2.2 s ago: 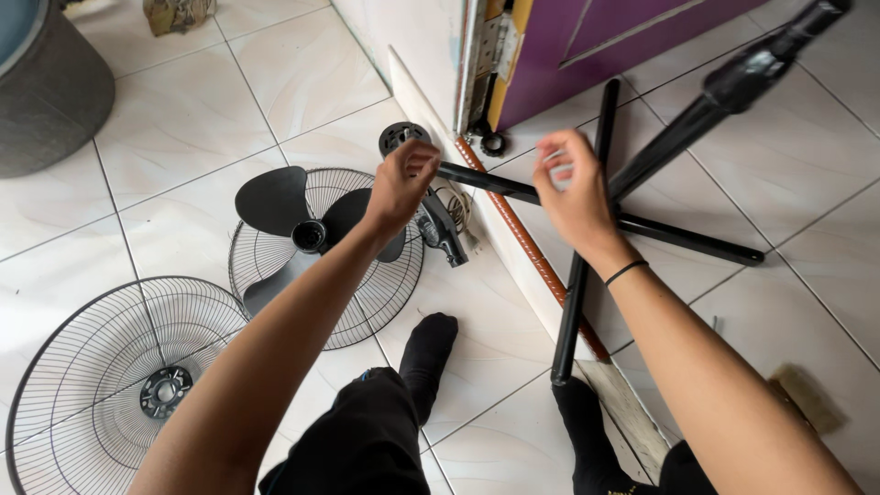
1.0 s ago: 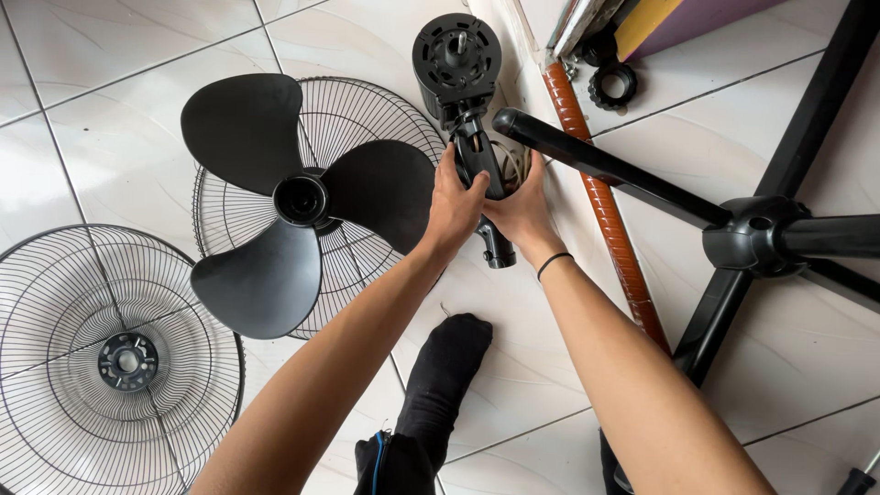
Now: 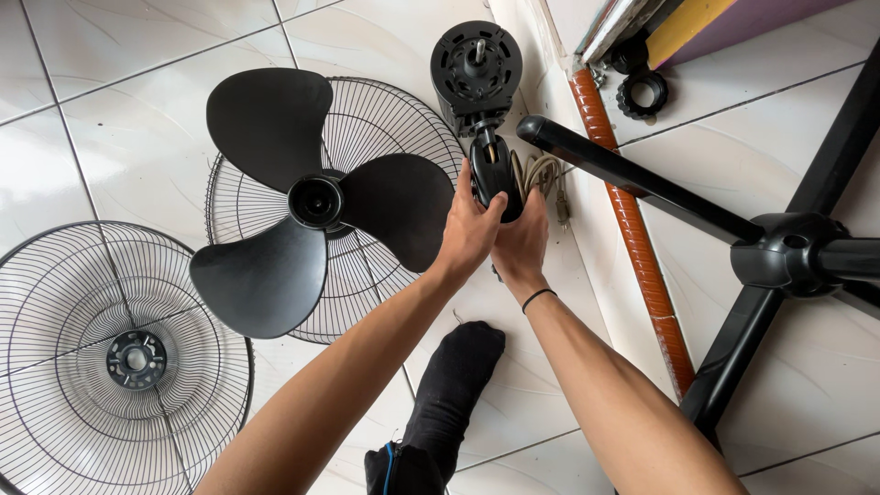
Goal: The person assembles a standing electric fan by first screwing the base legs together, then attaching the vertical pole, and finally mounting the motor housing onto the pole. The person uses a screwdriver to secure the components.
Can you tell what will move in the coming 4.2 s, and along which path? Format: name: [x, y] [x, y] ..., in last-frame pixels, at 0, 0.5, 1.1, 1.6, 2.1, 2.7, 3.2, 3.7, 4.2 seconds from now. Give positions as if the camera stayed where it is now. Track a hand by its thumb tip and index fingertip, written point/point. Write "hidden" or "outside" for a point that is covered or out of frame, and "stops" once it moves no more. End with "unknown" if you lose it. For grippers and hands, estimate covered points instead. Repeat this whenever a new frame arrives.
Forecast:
black fan motor housing with power cord: [484, 127] [494, 136] [481, 170] [472, 167] [480, 165] [526, 198] hidden hidden hidden
left hand: [502, 199]/[462, 165] [521, 202]/[469, 165] [514, 204]/[495, 203] [505, 197]/[487, 198] [516, 202]/[489, 191] [576, 255]/[544, 214] unknown
right hand: [471, 205]/[504, 200] [490, 223]/[518, 215] [487, 254]/[519, 235] [485, 248]/[519, 228] [488, 251]/[518, 220] [528, 307]/[566, 247] outside unknown

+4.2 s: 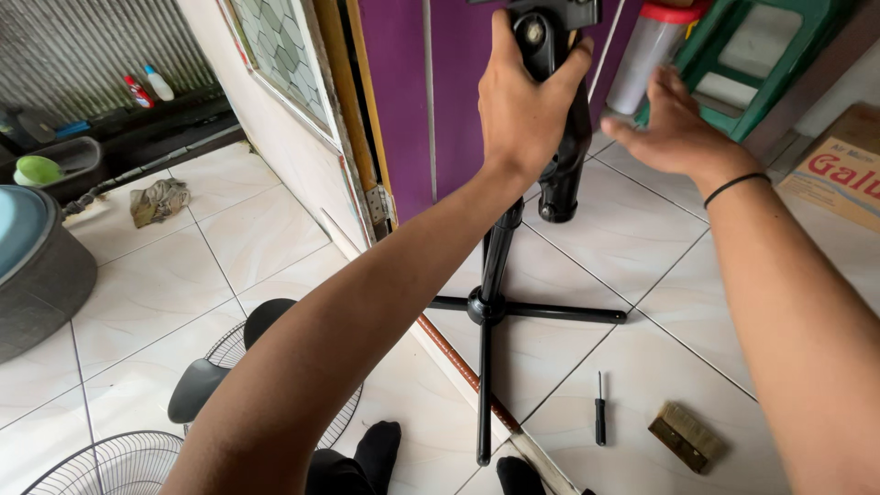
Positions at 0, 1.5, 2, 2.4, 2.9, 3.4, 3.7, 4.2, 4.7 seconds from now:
black fan motor housing with power cord: [553, 62] [576, 53] [547, 49] [542, 32] [527, 19] [512, 30] [513, 38] [508, 51] [513, 61]
left hand: [584, 48]/[539, 33] [598, 100]/[553, 26] [566, 92]/[521, 16] [562, 69]/outside [550, 69]/[497, 13] [546, 68]/[489, 11] [547, 75]/[490, 9] [542, 88]/[481, 8] [529, 87]/[478, 27]
right hand: [607, 109]/[646, 64] [561, 123]/[609, 60] [526, 115]/[565, 53] [519, 100]/[532, 63] [510, 106]/[521, 65] [483, 116]/[522, 38] [484, 113]/[523, 39] [494, 111]/[522, 64] [506, 112]/[527, 63]

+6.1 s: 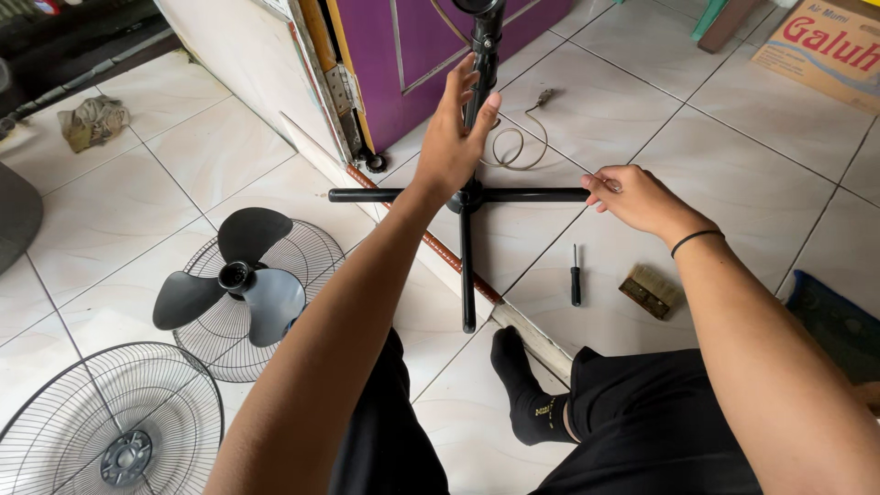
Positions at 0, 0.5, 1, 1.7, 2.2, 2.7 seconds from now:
black-handled screwdriver: [575, 276] [575, 276] [563, 265] outside outside outside
left hand: [499, 97]/[471, 55] [454, 87]/[427, 44] [476, 86]/[454, 40] [486, 63]/[454, 5] [493, 41]/[478, 22] [493, 35]/[473, 14]
right hand: [581, 178]/[588, 198] [561, 239]/[579, 239] [558, 265]/[567, 262] [514, 16]/[505, 39] [502, 58]/[497, 38] [512, 70]/[506, 30]

